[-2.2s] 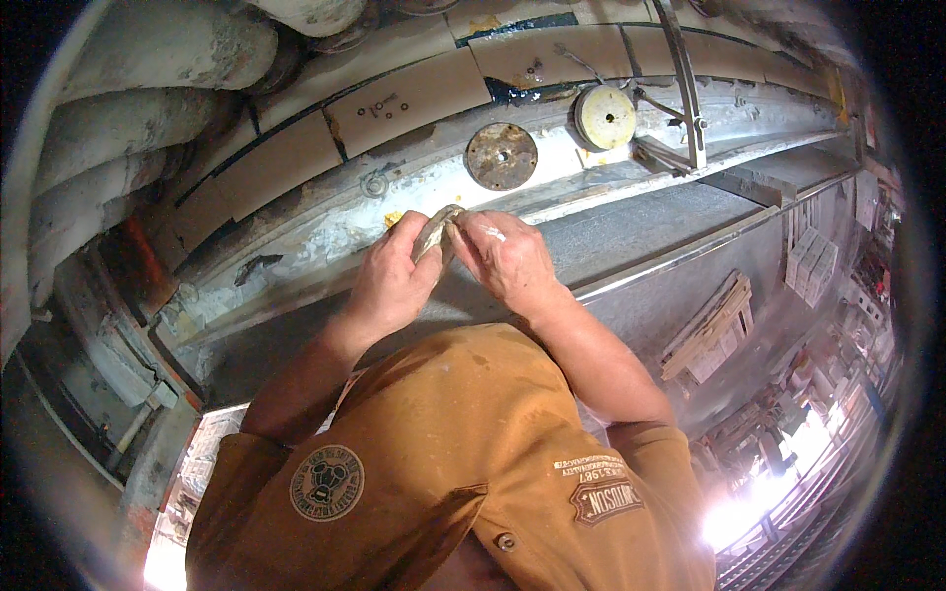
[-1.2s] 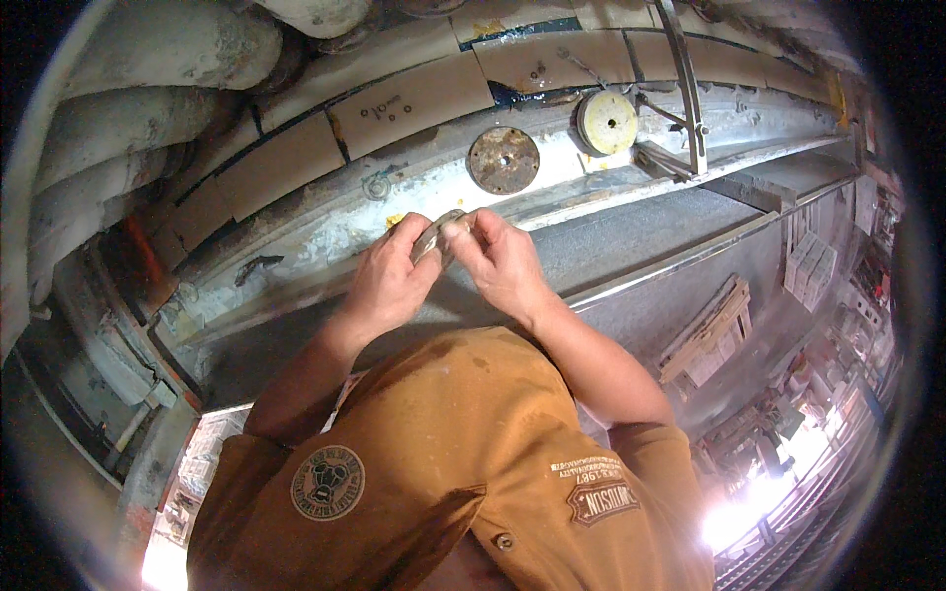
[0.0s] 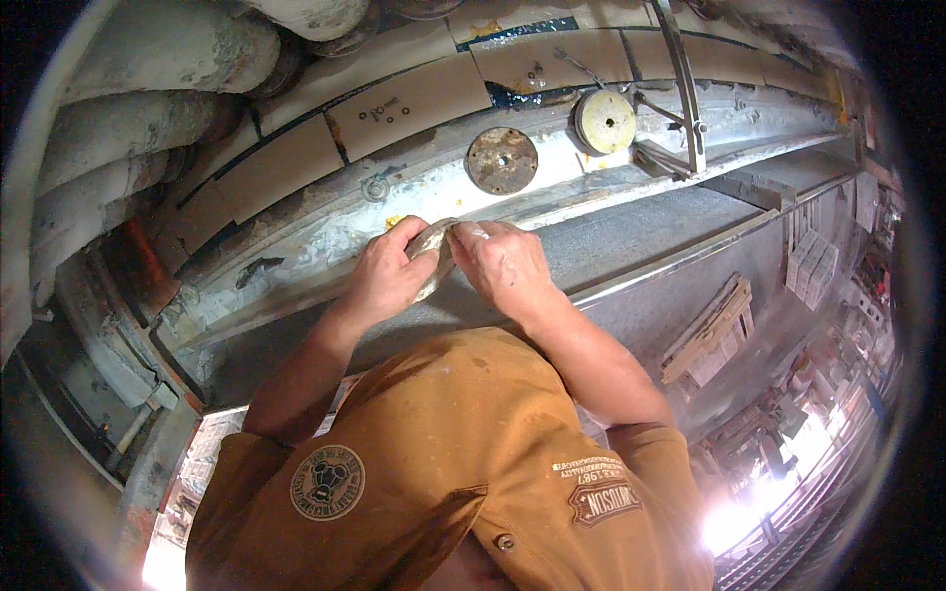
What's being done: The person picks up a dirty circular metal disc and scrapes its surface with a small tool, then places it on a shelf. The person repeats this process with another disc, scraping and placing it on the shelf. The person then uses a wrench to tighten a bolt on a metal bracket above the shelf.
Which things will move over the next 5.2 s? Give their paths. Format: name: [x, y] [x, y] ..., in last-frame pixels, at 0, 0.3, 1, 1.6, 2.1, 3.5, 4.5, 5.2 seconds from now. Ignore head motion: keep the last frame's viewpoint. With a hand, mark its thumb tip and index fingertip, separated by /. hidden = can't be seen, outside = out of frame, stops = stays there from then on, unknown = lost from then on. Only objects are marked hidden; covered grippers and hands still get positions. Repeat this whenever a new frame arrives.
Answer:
dirty metal disc with white and rust patches: [430, 256] [430, 257] [400, 219] [383, 182] stops
small metal bolt: hidden hidden [538, 208] [620, 233] [619, 230] [615, 241] hidden [419, 117]
left hand: [431, 254]/[431, 242] [434, 255]/[435, 244] [397, 201]/[403, 194] [381, 169]/[366, 156] [358, 127]/[351, 120] [525, 69]/[527, 61] [338, 231]/[333, 227] [360, 213]/[360, 211]
right hand: [463, 247]/[471, 244] [468, 252]/[473, 247] [542, 219]/[545, 211] [619, 239]/[624, 236] [620, 235]/[624, 232] [610, 243]/[616, 237] [432, 129]/[434, 122] [530, 90]/[533, 80]

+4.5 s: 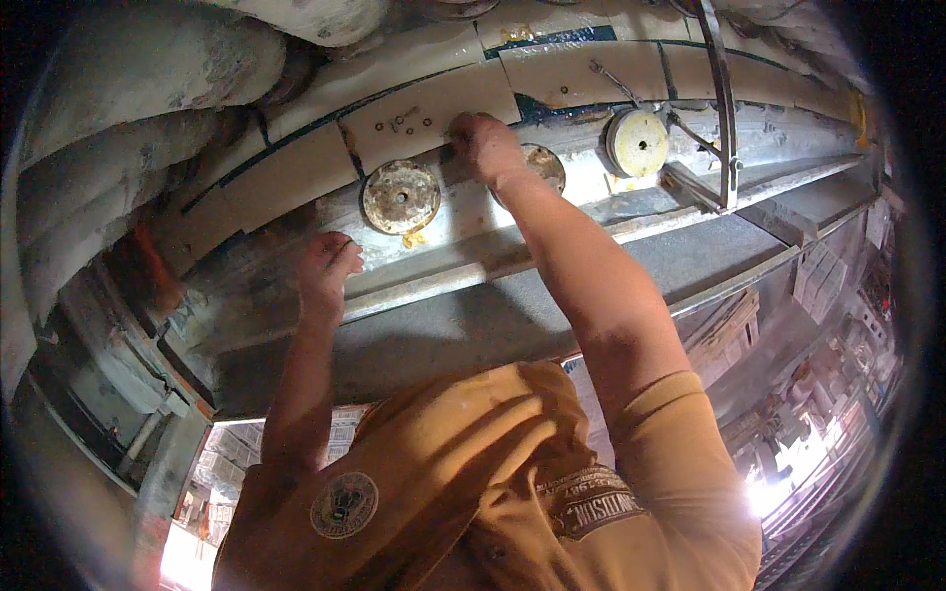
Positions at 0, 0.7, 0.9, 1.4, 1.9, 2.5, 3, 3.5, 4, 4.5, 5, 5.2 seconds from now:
dirty metal disc with white and rust patches: [401, 197] [401, 197] [401, 197] [401, 197] [401, 197] [401, 197] [401, 197] [401, 197] [402, 194] [404, 194] [463, 244] [475, 249]
small metal bolt: hidden hidden [398, 221] [409, 226] [440, 249] [468, 279] [472, 299] [529, 279] [573, 264] [584, 272] [569, 259] [570, 262]
small metal washer: [563, 89] hidden hidden hidden [452, 242] [475, 280] hidden hidden hidden hidden hidden hidden
left hand: [353, 248]/[349, 243] [378, 234]/[378, 229] [389, 236]/[387, 229] [399, 237]/[403, 230] [434, 251]/[434, 236] [456, 277]/[453, 256] [463, 297]/[466, 272] [460, 297]/[462, 279] [395, 209]/[384, 213] [390, 216]/[388, 202] [427, 262]/[431, 229] [439, 267]/[442, 235]
right hand: [456, 138]/[458, 129] [563, 103]/[566, 92] [572, 99]/[576, 87] [571, 95]/[572, 89] [463, 230]/[457, 226] [485, 261]/[478, 257] [484, 298]/[482, 282] [482, 311]/[476, 294] [571, 273]/[577, 263] [583, 276]/[589, 269] [573, 263]/[570, 249] [573, 263]/[568, 250]

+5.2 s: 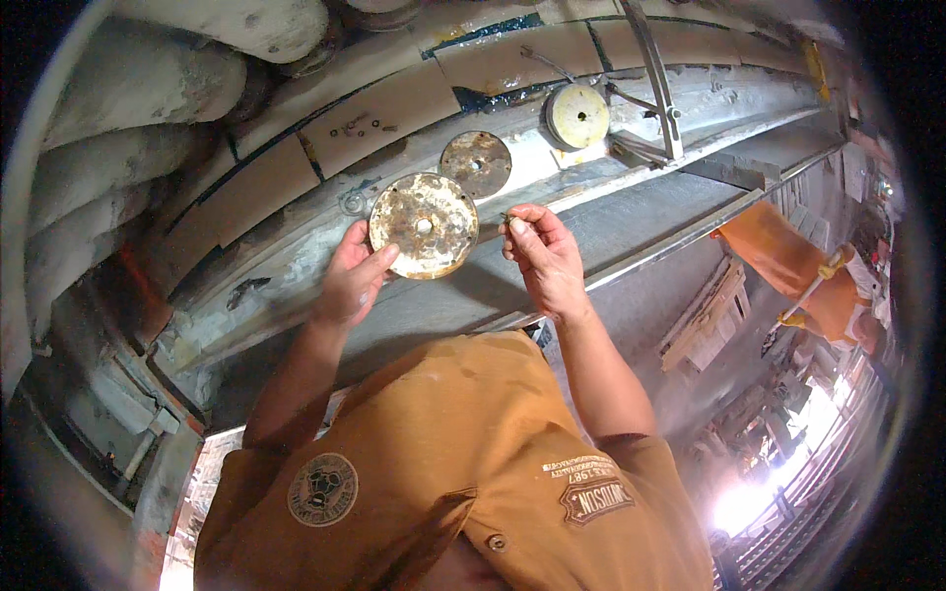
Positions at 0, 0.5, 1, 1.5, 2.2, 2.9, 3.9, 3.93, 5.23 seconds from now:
dirty metal disc with white and rust patches: [423, 226] [429, 228] [440, 241] [500, 200] [493, 145] [487, 51] [525, 6] [522, 8] outside
small metal bolt: [507, 219] [496, 216] [515, 191] [544, 172] [732, 169] hidden hidden hidden hidden
left hand: [391, 246]/[393, 219] [395, 248]/[398, 222] [404, 230]/[415, 214] [455, 195]/[490, 179] [486, 170]/[486, 149] [498, 79]/[484, 55] [538, 25]/[533, 10] [537, 26]/[534, 12] [532, 2]/outside
right hand: [516, 225]/[510, 214] [504, 220]/[495, 208] [525, 196]/[519, 188] [554, 172]/[552, 166] [728, 175]/[735, 170] [717, 172]/[720, 170] [708, 178]/[712, 175] stops

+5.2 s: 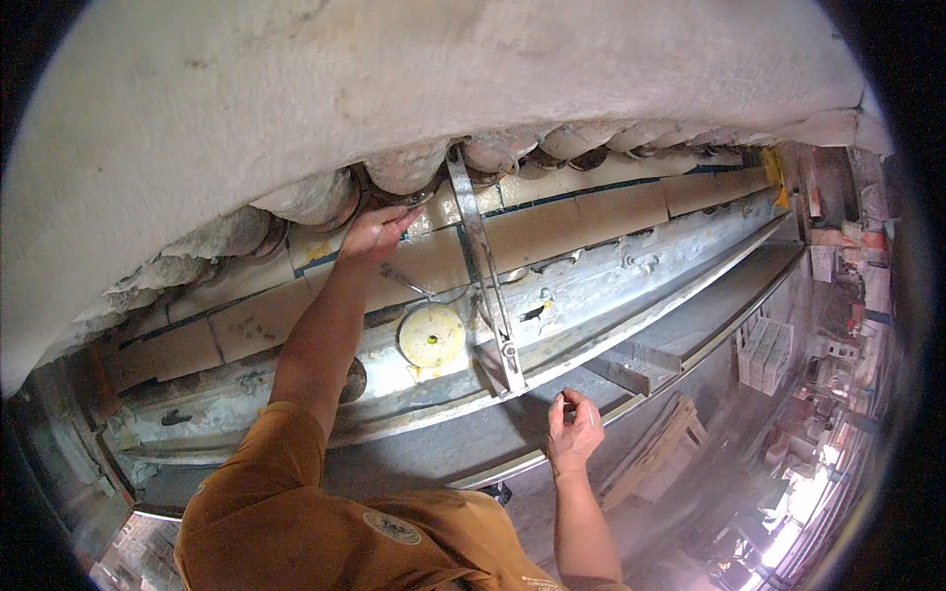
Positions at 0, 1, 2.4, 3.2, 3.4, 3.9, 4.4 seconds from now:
left hand: [400, 210]/[402, 181] [384, 185]/[386, 169] [379, 188]/[391, 176] [380, 178]/[399, 171] stops
right hand: [561, 399]/[567, 395] [559, 400]/[568, 395] [419, 199]/[422, 191] stops

